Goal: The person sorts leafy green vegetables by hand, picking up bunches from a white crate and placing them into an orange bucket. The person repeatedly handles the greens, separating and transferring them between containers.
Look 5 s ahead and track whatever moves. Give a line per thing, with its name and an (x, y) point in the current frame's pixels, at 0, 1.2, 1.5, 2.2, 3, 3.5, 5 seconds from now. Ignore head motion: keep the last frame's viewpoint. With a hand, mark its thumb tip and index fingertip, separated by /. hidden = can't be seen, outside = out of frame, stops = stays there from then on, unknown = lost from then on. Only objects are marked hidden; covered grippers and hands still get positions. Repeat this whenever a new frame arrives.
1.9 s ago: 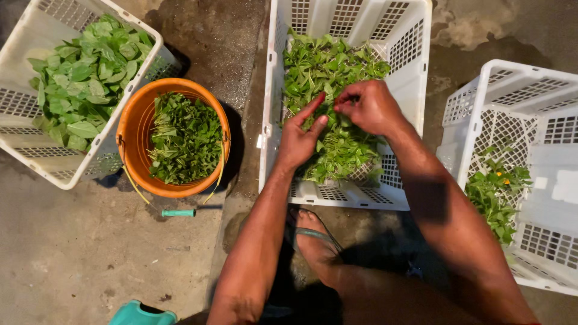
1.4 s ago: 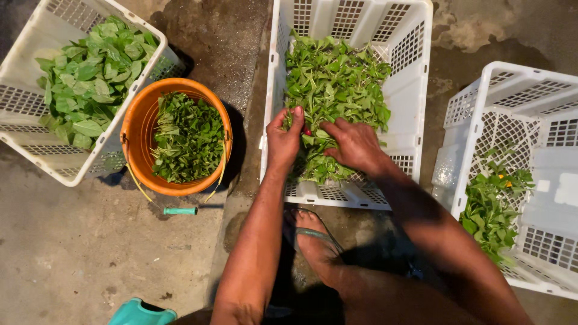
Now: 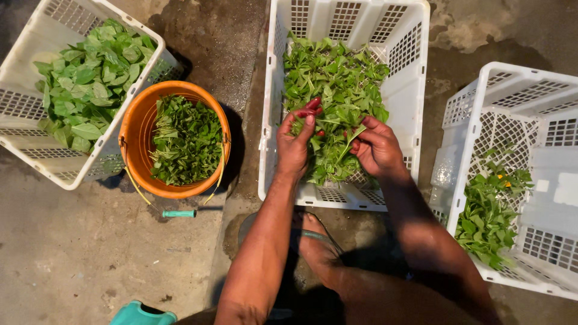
bunch of leafy green sprigs: (302, 128) (294, 135) (319, 143) (328, 148) (321, 147) (318, 144) (318, 142)
left hand: (311, 120)/(313, 114) (296, 118)/(301, 113) (340, 144)/(334, 130) (347, 152)/(342, 131) (337, 145)/(333, 133) (333, 142)/(327, 128) (333, 141)/(326, 131)
right hand: (359, 133)/(355, 119) (353, 134)/(352, 132) (355, 130)/(353, 131) (352, 136)/(346, 135) (348, 138)/(345, 135) (340, 142)/(339, 138) (341, 143)/(342, 137)

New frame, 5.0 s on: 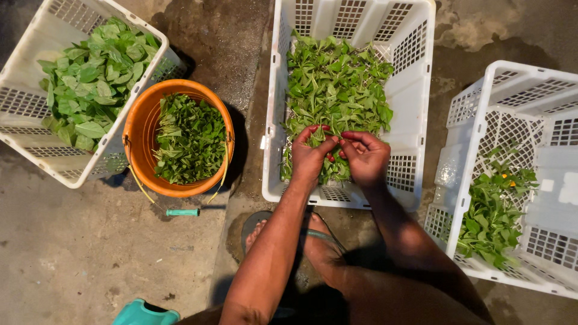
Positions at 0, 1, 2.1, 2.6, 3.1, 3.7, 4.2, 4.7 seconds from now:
bunch of leafy green sprigs: (320, 140) (301, 136) (298, 138) (299, 139) (306, 142) (307, 143) (329, 157) (298, 138)
left hand: (335, 138)/(328, 129) (316, 132)/(311, 128) (308, 133)/(307, 132) (311, 133)/(310, 131) (320, 138)/(316, 131) (302, 134)/(323, 124) (353, 167)/(347, 150) (309, 131)/(307, 123)
right hand: (343, 141)/(344, 135) (357, 148)/(355, 142) (347, 139)/(352, 128) (350, 132)/(345, 127) (327, 146)/(323, 140) (351, 148)/(351, 145) (340, 154)/(338, 151) (318, 123)/(315, 118)

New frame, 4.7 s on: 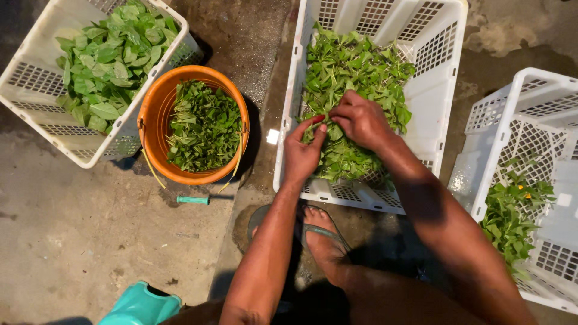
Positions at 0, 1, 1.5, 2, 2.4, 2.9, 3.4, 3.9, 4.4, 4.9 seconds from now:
bunch of leafy green sprigs: (312, 134) (305, 130) (325, 135) (309, 128) (315, 129) (335, 132) (336, 133) (316, 134) (328, 134) (325, 135)
left hand: (324, 126)/(322, 118) (314, 120)/(316, 125) (339, 129)/(336, 105) (320, 118)/(319, 122) (330, 121)/(330, 114) (356, 127)/(356, 120) (354, 125)/(355, 122) (321, 120)/(323, 117) (351, 135)/(344, 113) (330, 123)/(336, 121)
right hand: (333, 119)/(331, 114) (322, 123)/(323, 118) (333, 120)/(337, 118) (354, 144)/(353, 135) (383, 132)/(382, 123) (383, 133)/(385, 121) (374, 136)/(376, 128) (382, 127)/(383, 120) (370, 131)/(370, 124) (362, 135)/(360, 129)

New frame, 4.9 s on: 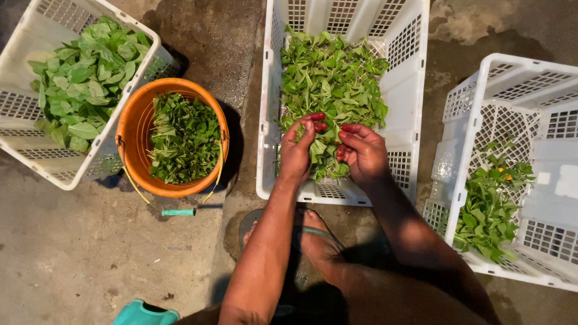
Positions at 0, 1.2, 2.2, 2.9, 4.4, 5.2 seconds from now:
bunch of leafy green sprigs: (308, 137) (293, 136) (290, 135) (302, 136) (329, 156) (296, 136)
left hand: (312, 125)/(317, 122) (309, 134)/(302, 127) (298, 127)/(300, 126) (323, 131)/(315, 111) (340, 158)/(343, 134) (310, 130)/(306, 123)
right hand: (344, 135)/(342, 129) (340, 118)/(341, 112) (325, 115)/(320, 101) (337, 129)/(336, 126) (346, 153)/(345, 145) (359, 127)/(356, 122)

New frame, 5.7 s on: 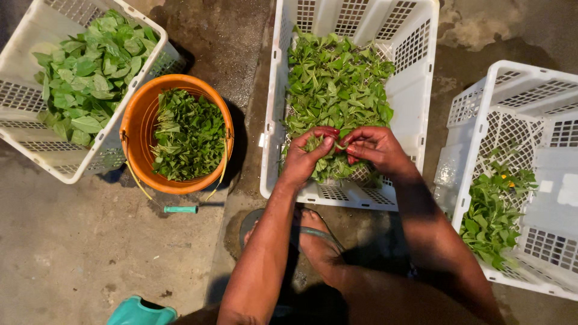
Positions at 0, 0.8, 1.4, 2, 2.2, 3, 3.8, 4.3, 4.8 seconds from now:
bunch of leafy green sprigs: (314, 144) (310, 140) (302, 140) (307, 139) (308, 141) (298, 137) (321, 134) (308, 131) (316, 137)
left hand: (332, 140)/(335, 134) (328, 137)/(328, 126) (322, 138)/(318, 134) (326, 134)/(322, 127) (324, 133)/(324, 131) (317, 134)/(312, 131) (333, 123)/(335, 119) (321, 123)/(321, 117) (334, 131)/(335, 127)
right hand: (351, 148)/(345, 143) (348, 138)/(347, 133) (337, 112)/(326, 109) (344, 138)/(344, 133) (331, 145)/(334, 138) (326, 100)/(324, 88) (364, 141)/(359, 122) (354, 135)/(348, 120) (343, 147)/(336, 130)

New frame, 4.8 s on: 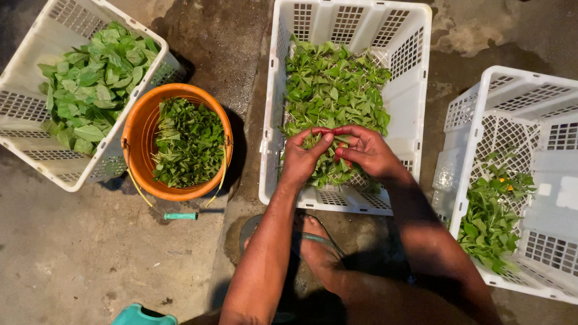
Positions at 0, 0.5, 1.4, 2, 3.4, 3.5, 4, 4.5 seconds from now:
bunch of leafy green sprigs: (313, 142) (319, 150) (277, 137) (300, 144) (306, 133) (305, 133) (285, 125) (297, 132)
left hand: (330, 136)/(332, 131) (338, 149)/(334, 143) (286, 120)/(284, 119) (300, 148)/(301, 131) (327, 144)/(320, 109) (324, 141)/(318, 110) (301, 123)/(299, 116) (309, 134)/(309, 125)
right hand: (340, 151)/(333, 135) (346, 148)/(345, 141) (313, 135)/(312, 126) (354, 133)/(354, 128) (316, 129)/(319, 128) (317, 129)/(317, 126) (315, 168)/(309, 165) (315, 167)/(319, 167)

